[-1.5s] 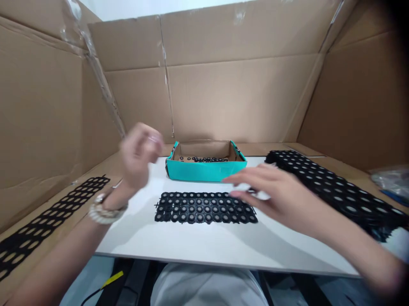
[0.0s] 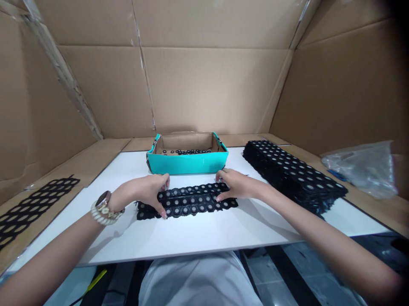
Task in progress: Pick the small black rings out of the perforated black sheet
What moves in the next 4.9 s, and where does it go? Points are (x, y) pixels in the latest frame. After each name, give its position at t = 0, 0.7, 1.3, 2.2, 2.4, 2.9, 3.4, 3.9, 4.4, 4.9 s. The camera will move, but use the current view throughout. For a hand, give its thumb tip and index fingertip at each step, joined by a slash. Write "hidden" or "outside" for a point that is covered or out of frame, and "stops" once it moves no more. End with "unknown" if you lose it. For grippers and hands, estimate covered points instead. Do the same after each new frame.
perforated black sheet with rings: (189, 201) (207, 196) (209, 195) (207, 197) (207, 196) (208, 197) (211, 195) (208, 196) stops
metal tweezers: hidden hidden (185, 180) (183, 183) (179, 184) (185, 182) (191, 183) (185, 187) (176, 189) (182, 189)
left hand: (166, 219)/(167, 190) (176, 186)/(170, 190) (172, 174)/(160, 189) (171, 181)/(163, 196) (171, 182)/(163, 197) (173, 182)/(160, 200) (170, 182)/(164, 195) (171, 182)/(170, 194) (173, 185)/(171, 195) (173, 186)/(167, 204)
right hand: (218, 198)/(217, 182) (237, 179)/(237, 175) (191, 160)/(186, 179) (179, 173)/(181, 187) (174, 179)/(180, 191) (182, 173)/(183, 185) (184, 172)/(187, 185) (178, 178)/(181, 191) (172, 185)/(177, 196) (177, 182)/(180, 196)

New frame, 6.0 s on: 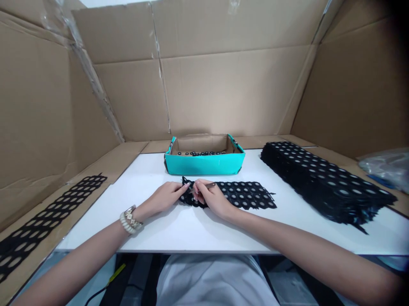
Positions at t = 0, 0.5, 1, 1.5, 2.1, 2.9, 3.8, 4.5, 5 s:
metal tweezers: (204, 186) (203, 186) (204, 189) (205, 186) (199, 189) (204, 187) (204, 189) (199, 193) (202, 189)
right hand: (195, 181)/(199, 195) (195, 179)/(199, 193) (193, 182)/(198, 195) (196, 178)/(199, 192) (191, 185)/(195, 198) (197, 180)/(197, 193) (196, 187)/(199, 196) (190, 188)/(195, 201) (194, 186)/(200, 198)

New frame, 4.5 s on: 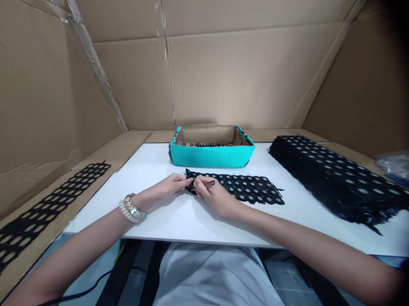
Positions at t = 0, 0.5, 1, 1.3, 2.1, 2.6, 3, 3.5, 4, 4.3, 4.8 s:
metal tweezers: (204, 184) (208, 181) (222, 169) (215, 168) (212, 171) (214, 173) (213, 177) (207, 179) (215, 174) (219, 173) (220, 176)
left hand: (197, 180)/(191, 192) (194, 175)/(184, 188) (202, 168)/(186, 176) (198, 169)/(192, 176) (197, 169)/(192, 176) (198, 170)/(195, 176) (198, 173)/(194, 175) (200, 172)/(193, 181) (199, 168)/(189, 176) (198, 164)/(194, 171) (200, 172)/(186, 178)
right hand: (195, 180)/(201, 193) (200, 177)/(206, 190) (211, 162)/(219, 177) (207, 160)/(212, 175) (204, 164)/(207, 178) (204, 170)/(200, 168) (203, 171)/(205, 177) (202, 173)/(203, 177) (206, 168)/(210, 172) (208, 167)/(214, 179) (208, 168)/(209, 182)

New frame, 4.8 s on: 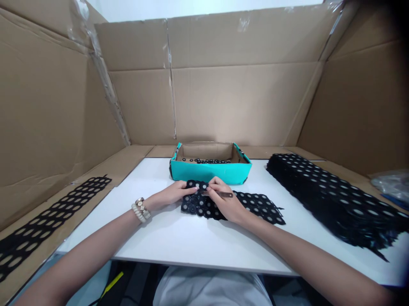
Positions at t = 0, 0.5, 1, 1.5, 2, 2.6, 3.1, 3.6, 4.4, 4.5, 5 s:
metal tweezers: (219, 193) (216, 198) (214, 199) (216, 197) (216, 196) (213, 199) (217, 196) (221, 187) (220, 195) (221, 196) (218, 197)
left hand: (200, 189)/(186, 195) (201, 189)/(185, 194) (200, 190)/(188, 197) (200, 198)/(194, 205) (198, 193)/(185, 201) (200, 194)/(184, 200) (198, 191)/(198, 193) (201, 183)/(200, 187) (203, 189)/(198, 194) stops
right hand: (208, 185)/(209, 199) (206, 190)/(211, 202) (205, 191)/(210, 202) (205, 188)/(213, 201) (207, 190)/(205, 201) (203, 193)/(206, 206) (208, 190)/(209, 203) (213, 181)/(208, 190) (209, 188)/(209, 199) stops

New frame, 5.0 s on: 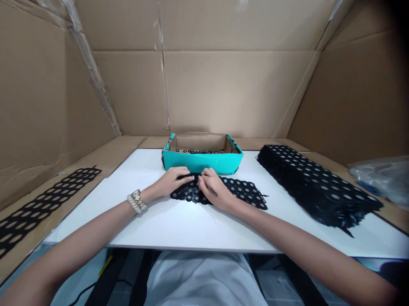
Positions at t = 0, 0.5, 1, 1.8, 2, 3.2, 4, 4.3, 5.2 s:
metal tweezers: (209, 186) (217, 181) (217, 182) (215, 182) (214, 183) (214, 185) (205, 188) (214, 185) (217, 183)
left hand: (195, 177)/(188, 183) (194, 182)/(197, 178) (194, 183)/(185, 185) (195, 180)/(185, 184) (196, 178)/(183, 183) (195, 182)/(187, 184) (197, 179)/(191, 184) (196, 180)/(187, 184) (196, 182)/(191, 186)
right hand: (199, 177)/(202, 189) (206, 172)/(206, 185) (206, 172)/(206, 187) (205, 175)/(209, 193) (205, 176)/(208, 193) (203, 178)/(209, 193) (198, 180)/(201, 190) (201, 176)/(207, 189) (204, 174)/(209, 190)

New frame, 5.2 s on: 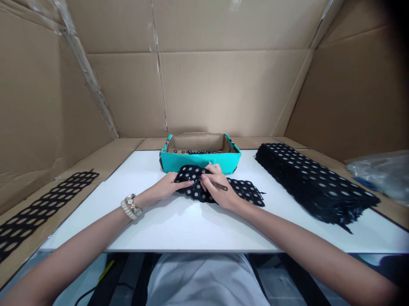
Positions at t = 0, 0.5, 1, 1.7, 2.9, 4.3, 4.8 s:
perforated black sheet with rings: (222, 188) (221, 188) (223, 188) (223, 185) (216, 187) (215, 189) (214, 190)
metal tweezers: (215, 184) (214, 183) (212, 189) (206, 186) (222, 184) (210, 185) (209, 185)
left hand: (194, 183)/(190, 187) (193, 182)/(188, 184) (194, 179)/(187, 188) (195, 180)/(186, 188) (192, 179)/(182, 194) stops
right hand: (203, 175)/(208, 190) (205, 178)/(213, 193) (201, 181)/(206, 195) (197, 181)/(202, 192) (214, 170)/(202, 182) (196, 189)/(198, 189) (196, 190)/(198, 189)

